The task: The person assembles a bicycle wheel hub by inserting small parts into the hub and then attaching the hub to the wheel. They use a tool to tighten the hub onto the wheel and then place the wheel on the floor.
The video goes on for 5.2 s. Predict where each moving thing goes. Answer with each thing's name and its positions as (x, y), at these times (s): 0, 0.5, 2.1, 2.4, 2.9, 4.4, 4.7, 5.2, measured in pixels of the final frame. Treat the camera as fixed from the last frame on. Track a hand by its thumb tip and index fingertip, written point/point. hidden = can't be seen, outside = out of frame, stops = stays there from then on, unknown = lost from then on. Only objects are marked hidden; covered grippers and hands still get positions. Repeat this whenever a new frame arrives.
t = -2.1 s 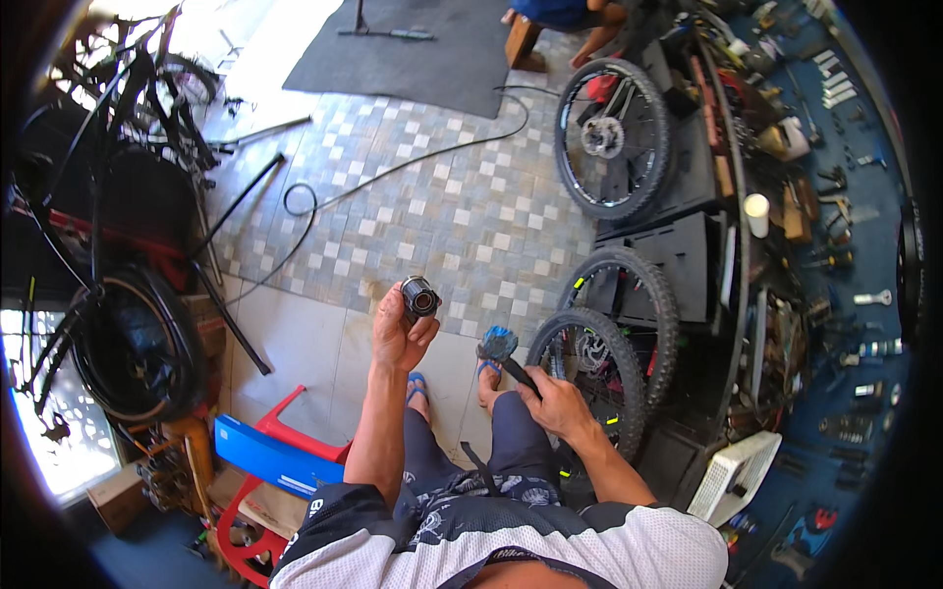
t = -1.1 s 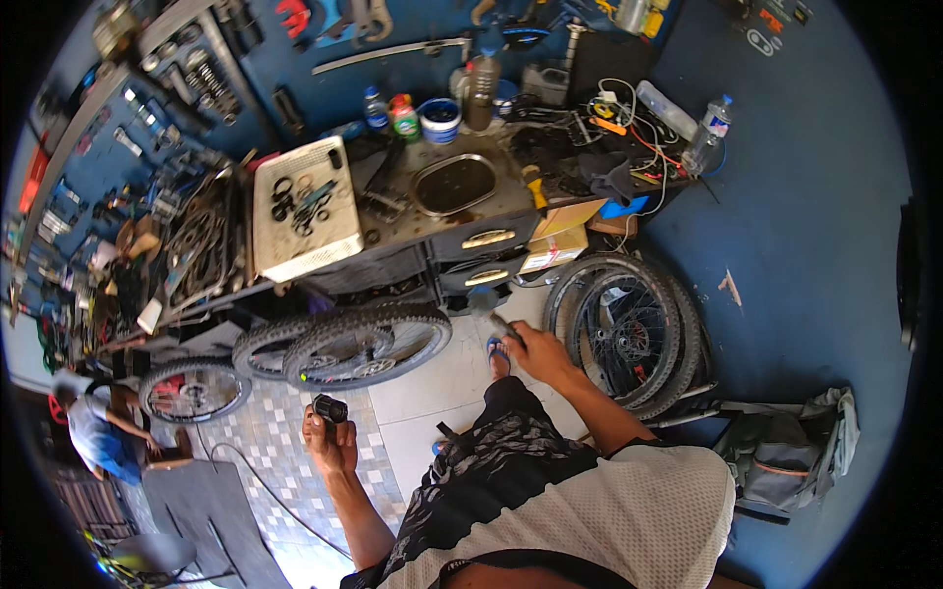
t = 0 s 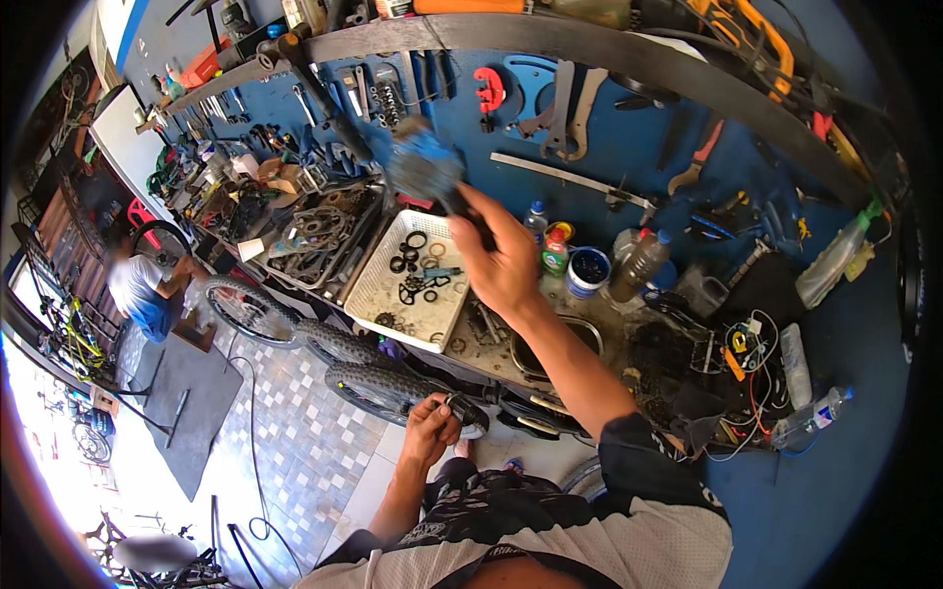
blue-headed mallet: (436, 180) (325, 41) hidden hidden hidden hidden hidden hidden
black cylindrical freehub body: (461, 408) (354, 381) (528, 346) (520, 347) (560, 303) (471, 287) (481, 289) (477, 294)
left hand: (440, 407)/(447, 405) (342, 381)/(345, 378) (517, 360)/(508, 345) (513, 364)/(504, 353) (485, 309)/(486, 285) (459, 304)/(458, 281) (466, 304)/(463, 281) (465, 309)/(460, 289)
right hand: (453, 223)/(459, 190) (332, 79)/(353, 74) (530, 363)/(536, 352) (526, 359)/(529, 348) (561, 307)/(562, 306) (488, 282)/(478, 285) (493, 283)/(483, 291) (493, 283)/(483, 304)

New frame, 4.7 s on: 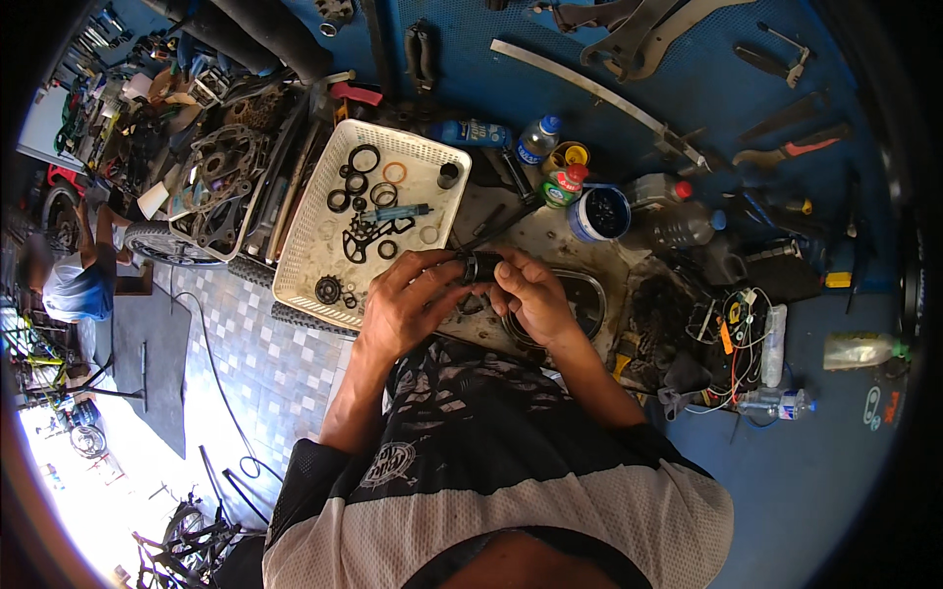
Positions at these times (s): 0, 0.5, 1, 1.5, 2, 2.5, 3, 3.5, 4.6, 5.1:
black cylindrical freehub body: (482, 268) (478, 275) (483, 291) (514, 285) (486, 261) (416, 256) (407, 270) (412, 254) (451, 269) (418, 261)
small metal spacer ring: hidden hidden hidden hidden hidden hidden (348, 276) (364, 276) hidden (305, 301)
left hand: (461, 291)/(459, 265) (461, 299)/(454, 275) (467, 315)/(462, 293) (459, 325)/(460, 303) (375, 306)/(356, 295) (358, 295)/(358, 294) (342, 280)/(344, 278) (357, 290)/(349, 282) (389, 309)/(386, 322) (304, 299)/(289, 302)
right hand: (501, 263)/(480, 259) (500, 261)/(481, 281) (497, 284)/(485, 294) (542, 280)/(514, 268) (489, 277)/(496, 249) (419, 272)/(414, 243) (409, 282)/(402, 259) (423, 275)/(420, 237) (479, 283)/(449, 236) (422, 279)/(424, 247)

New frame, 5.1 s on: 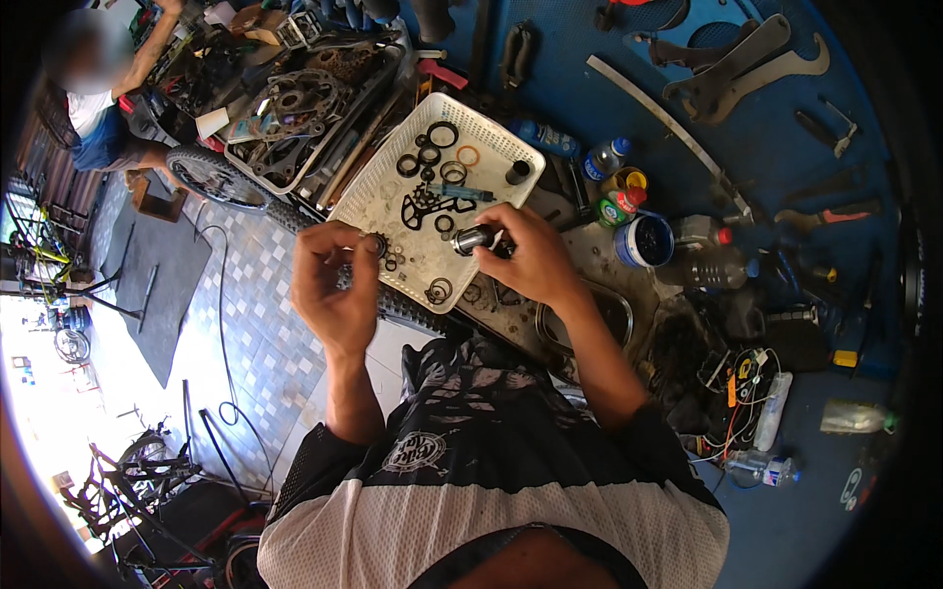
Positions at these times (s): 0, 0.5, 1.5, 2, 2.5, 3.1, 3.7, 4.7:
black cylindrical freehub body: (474, 240) (456, 251) stops
bicycle wheel with knobby tire and disc rotor: (401, 309) (401, 309) (383, 300) (383, 321) (362, 348) (256, 448) (190, 451) (124, 346)
small metal spacer ring: (368, 240) (382, 291) (540, 326) (567, 396) (561, 480) (532, 461) (513, 447) (349, 390)
left hand: (367, 238)/(353, 236) (374, 294)/(364, 288) (357, 300)/(366, 265) (384, 325)/(363, 306) (345, 354)/(333, 369) (188, 484)/(162, 451) unknown
right hand: (477, 255)/(486, 227) (440, 268)/(436, 236) (542, 334)/(538, 313) (564, 404)/(569, 384) (559, 487)/(563, 474) (529, 465)/(531, 454) (507, 452)/(512, 441) (347, 399)/(347, 381)

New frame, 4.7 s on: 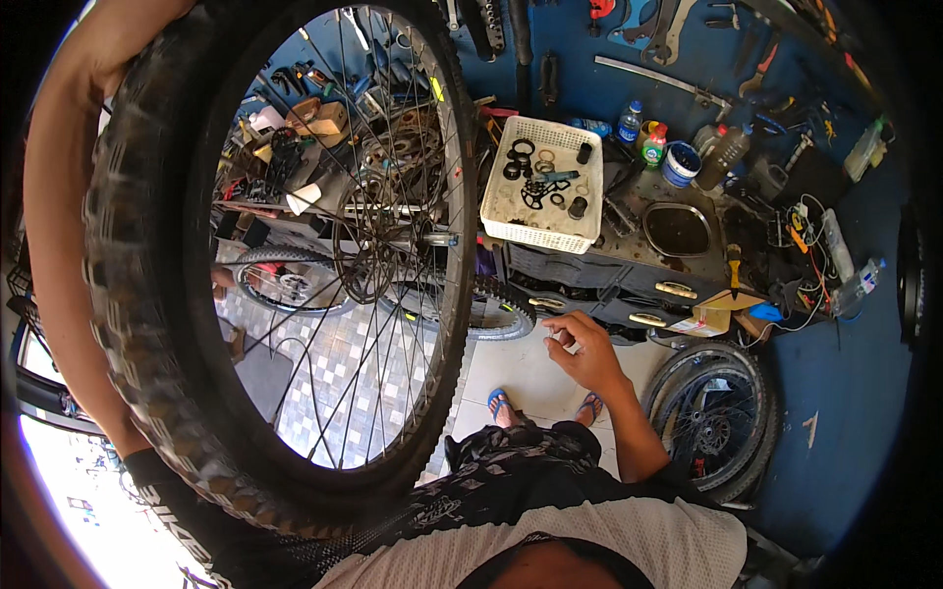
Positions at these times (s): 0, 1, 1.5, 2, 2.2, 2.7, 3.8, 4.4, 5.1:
bicycle wheel with knobby tire and disc rotor: (376, 240) (380, 248) stops
small metal spacer ring: (548, 333) (520, 279) (472, 245) (468, 238) (463, 240) (453, 242) hidden hidden hidden
left hand: outside (331, 228)/(337, 217) (364, 251)/(370, 241) stops
right hand: (548, 344)/(545, 323) (524, 291)/(517, 269) (478, 260)/(471, 231) (467, 255)/(464, 227) (465, 257)/(462, 228) (456, 256)/(454, 232) (445, 258)/(453, 239) (431, 256)/(440, 240) (439, 260)/(447, 246)

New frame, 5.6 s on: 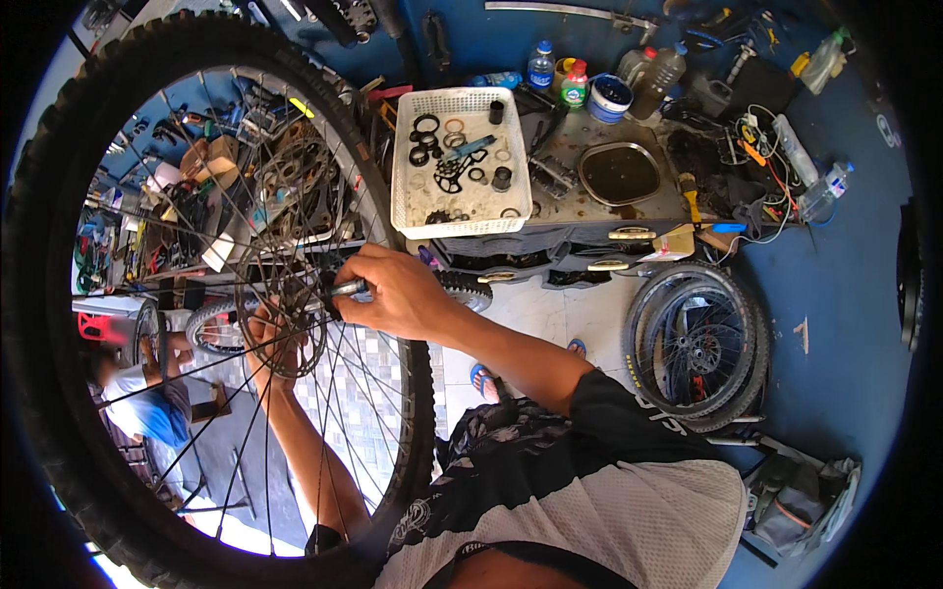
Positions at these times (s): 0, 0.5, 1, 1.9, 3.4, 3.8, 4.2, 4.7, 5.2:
bicycle wheel with knobby tire and disc rotor: (292, 300) (300, 306) (309, 312) (309, 312) (308, 319) (327, 312) (322, 311) (322, 309) (306, 309)
left hand: (278, 312)/(276, 298) (280, 319)/(276, 304) (290, 326)/(283, 309) (291, 324)/(293, 311) (288, 333)/(282, 316) (302, 325)/(298, 309) (301, 320)/(305, 312) (303, 333)/(298, 315) (287, 318)/(282, 307)
right hand: (340, 307)/(347, 287) (381, 227)/(376, 223) (455, 126)/(467, 123) (471, 116)/(478, 115) (596, 106)/(608, 91) (611, 117)/(618, 105) (610, 118)/(612, 110) (599, 102)/(606, 89) (399, 330)/(364, 272)

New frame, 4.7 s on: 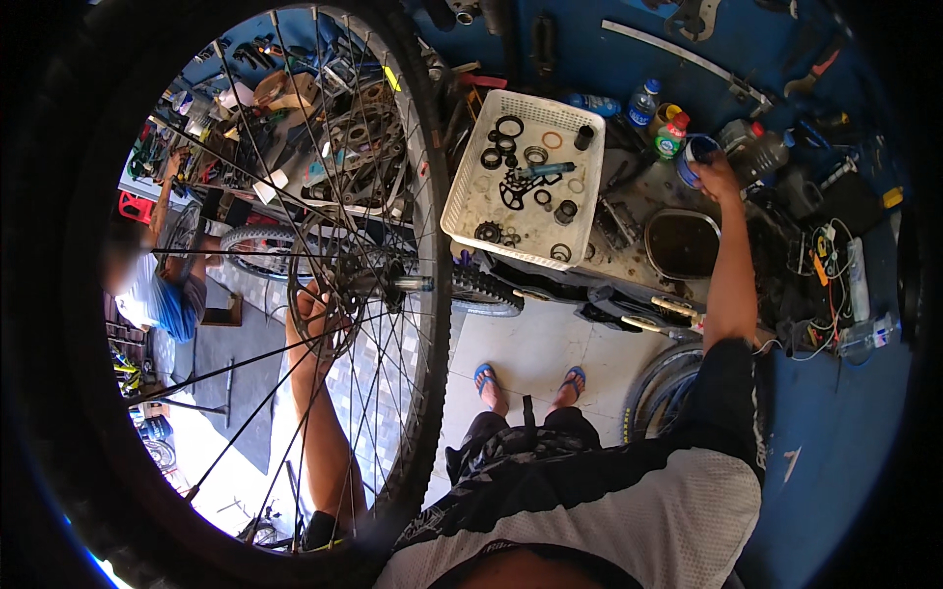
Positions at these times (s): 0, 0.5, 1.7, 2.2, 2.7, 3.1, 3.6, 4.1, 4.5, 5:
bicycle wheel with knobby tire and disc rotor: (351, 286) (335, 283) (326, 280) (327, 279) (327, 279) (338, 280) (351, 289) (334, 281) (345, 287) (359, 286)
left hand: (325, 304)/(326, 284) (314, 288)/(312, 274) (311, 286)/(308, 276) (311, 287)/(306, 279) (309, 291)/(306, 279) (315, 290)/(311, 280) (327, 301)/(323, 285) (311, 291)/(311, 284) (321, 296)/(321, 284) (332, 291)/(337, 288)
right hand: (691, 162)/(702, 150) (413, 343)/(396, 278) (391, 356)/(371, 295) (398, 339)/(377, 304) (548, 240)/(553, 207) (699, 181)/(708, 162) (705, 174)/(718, 157) (636, 214)/(631, 175) (690, 165)/(693, 162) (690, 154)/(689, 161)

